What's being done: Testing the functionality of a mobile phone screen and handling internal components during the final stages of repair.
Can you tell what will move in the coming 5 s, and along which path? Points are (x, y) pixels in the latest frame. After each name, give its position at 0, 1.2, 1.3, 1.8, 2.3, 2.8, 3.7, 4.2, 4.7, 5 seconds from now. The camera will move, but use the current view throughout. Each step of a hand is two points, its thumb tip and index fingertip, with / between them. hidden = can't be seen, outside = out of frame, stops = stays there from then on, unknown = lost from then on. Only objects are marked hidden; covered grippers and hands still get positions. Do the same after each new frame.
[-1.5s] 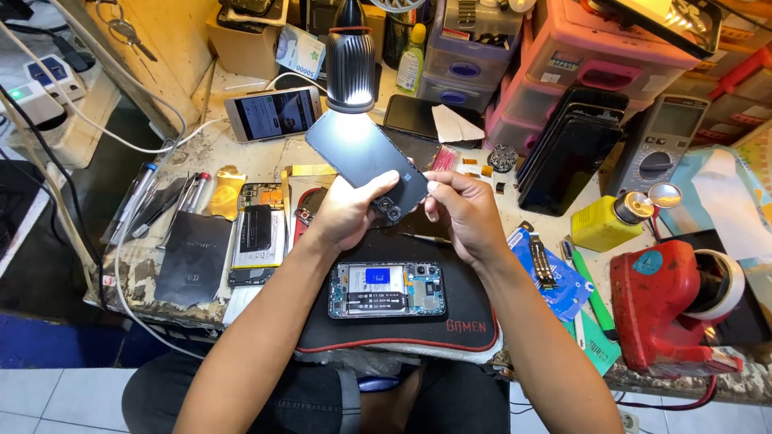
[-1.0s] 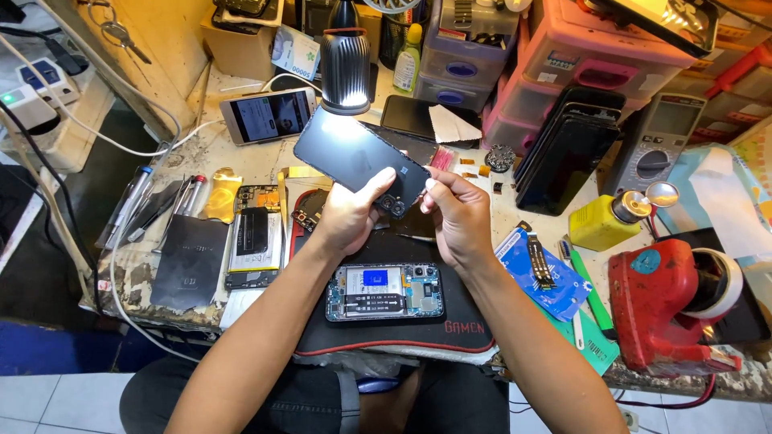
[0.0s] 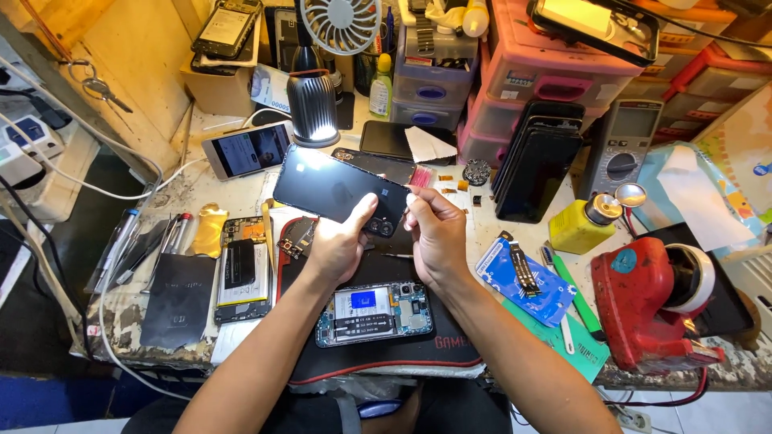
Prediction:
dark grey phone back cover: (340, 190) (334, 197) (348, 199) (414, 223) (423, 253) (333, 259) stops
black smartphone with open back: (374, 313) (374, 313) (374, 313) (376, 317) (370, 309) (328, 275) (321, 252) (316, 251) stops
left hand: (369, 209)/(363, 190) (378, 199)/(370, 187) (392, 203)/(383, 204) (368, 370)/(387, 299) (348, 359)/(367, 280) (276, 300)/(344, 275) (279, 276)/(318, 250) (271, 272)/(311, 252) (269, 269)/(312, 245) (269, 269)/(314, 242)
right hand: (408, 201)/(405, 186) (407, 196)/(400, 194) (420, 190)/(413, 190) (454, 193)/(447, 200) (443, 219)/(442, 220) (428, 201)/(426, 200) (360, 305)/(338, 277) (352, 298)/(326, 272) (386, 292)/(354, 249) (374, 299)/(348, 258)

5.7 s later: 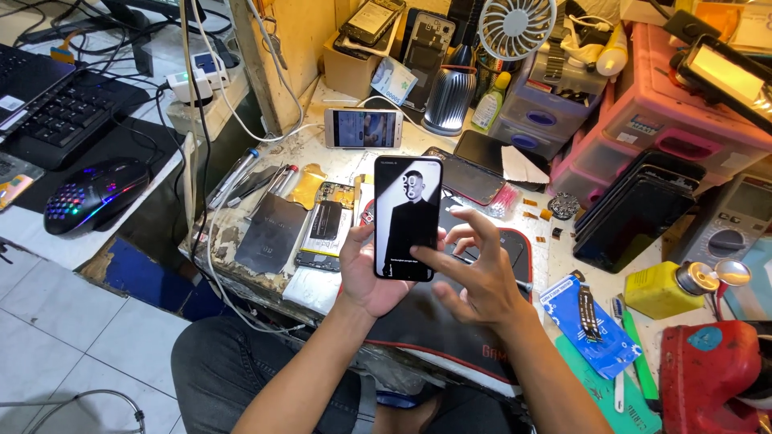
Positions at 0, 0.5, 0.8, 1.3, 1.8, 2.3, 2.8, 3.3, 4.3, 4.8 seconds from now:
right hand: (435, 284)/(417, 251) (435, 278)/(423, 230) (418, 276)/(405, 237) (407, 282)/(393, 247) (415, 271)/(400, 236) (419, 268)/(406, 233) (424, 267)/(412, 234) (419, 270)/(406, 237) (428, 271)/(416, 240) (429, 294)/(415, 259)

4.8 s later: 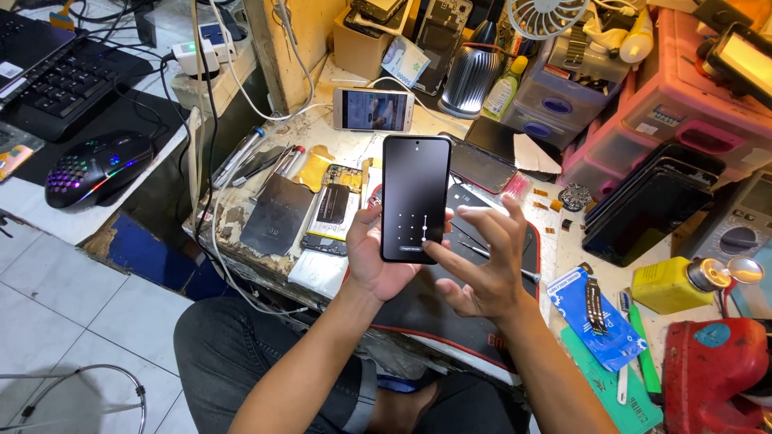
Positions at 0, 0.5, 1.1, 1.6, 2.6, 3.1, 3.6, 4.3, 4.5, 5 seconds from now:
black smartphone with open back: (415, 199) (423, 202) (419, 201) (416, 199) (415, 202) (428, 205) (442, 223) (434, 210) stops
left hand: (382, 208)/(419, 193) (387, 210)/(430, 196) (384, 210)/(425, 194) (382, 207)/(422, 192) (377, 205)/(421, 189) (404, 214)/(436, 198) (411, 224)/(451, 214) (402, 215)/(442, 196) (399, 212)/(439, 195) (401, 213)/(439, 202)
right hand: (440, 283)/(426, 248) (432, 264)/(415, 227) (448, 264)/(429, 234) (443, 278)/(425, 246) (477, 265)/(451, 220) (520, 270)/(488, 227) (531, 212)/(535, 195) (453, 252)/(441, 228) (442, 256)/(429, 234) (457, 248)/(444, 229)

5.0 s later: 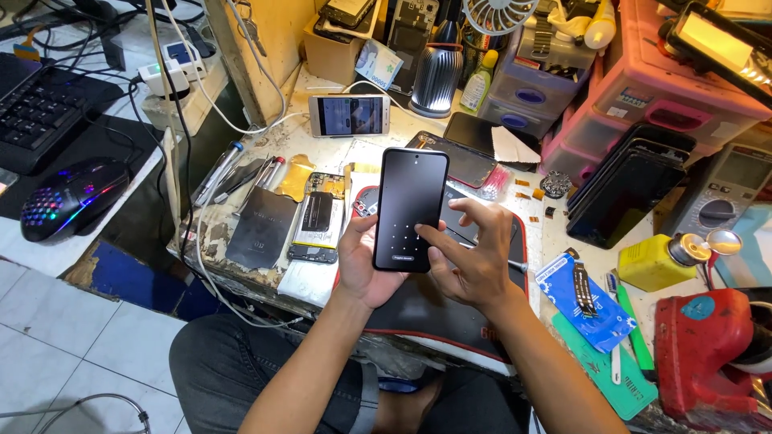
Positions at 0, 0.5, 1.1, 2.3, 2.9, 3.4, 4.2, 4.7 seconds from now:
black smartphone with open back: (409, 210) (398, 204) (400, 205) (407, 207) (411, 210) (403, 205) (400, 205) (432, 223)
left hand: (379, 216)/(416, 202) (366, 214)/(402, 194) (368, 211)/(408, 196) (374, 212)/(414, 199) (378, 215)/(414, 198) (372, 214)/(406, 199) (368, 212)/(403, 201) (401, 221)/(434, 228)
right hand: (436, 246)/(422, 229) (426, 261)/(411, 245) (432, 257)/(411, 231) (421, 255)/(406, 235) (427, 247)/(412, 230) (415, 261)/(402, 245) (433, 258)/(416, 234) (499, 226)/(491, 183)

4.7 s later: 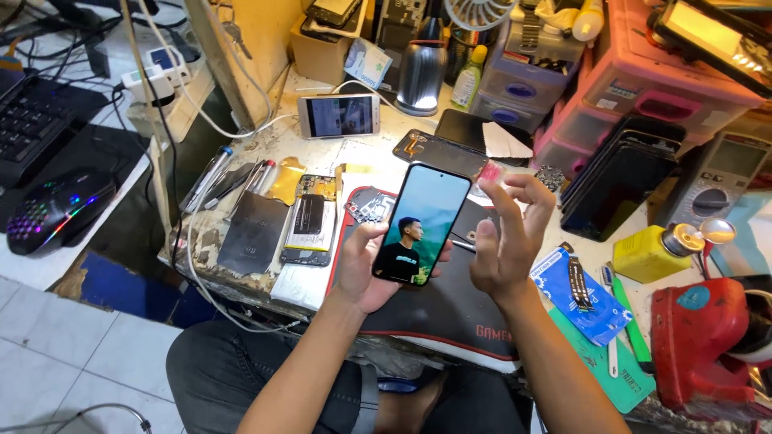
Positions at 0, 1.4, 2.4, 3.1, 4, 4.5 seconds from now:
black smartphone with open back: (421, 224) (412, 218) (413, 226) (411, 221) stops
left hand: (390, 223)/(424, 228) (384, 218)/(416, 211) (390, 227)/(401, 209) (385, 209)/(415, 221) (371, 208)/(408, 214) (375, 213)/(413, 225)
right hand: (488, 225)/(479, 182) (468, 223)/(452, 200) (487, 213)/(488, 180) (470, 221)/(466, 186) (458, 229)/(452, 199) (471, 220)/(459, 183)

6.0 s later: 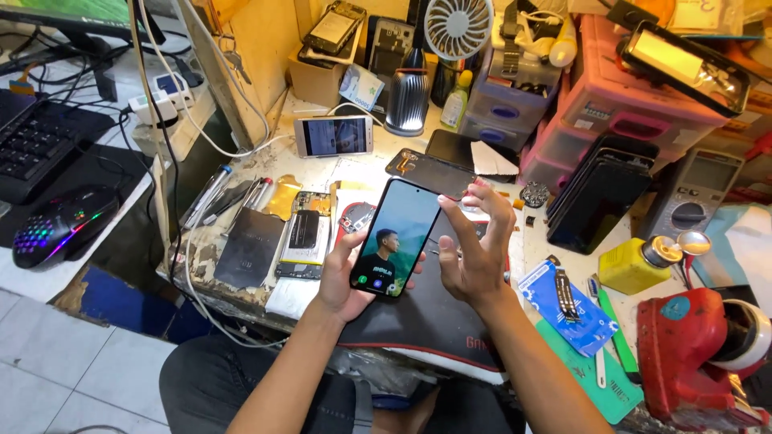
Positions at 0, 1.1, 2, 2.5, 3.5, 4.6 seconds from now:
right hand: (445, 237)/(439, 202) (444, 233)/(442, 197) (454, 224)/(449, 189) (456, 225)/(448, 194) (462, 220)/(459, 206) (448, 255)/(433, 232)

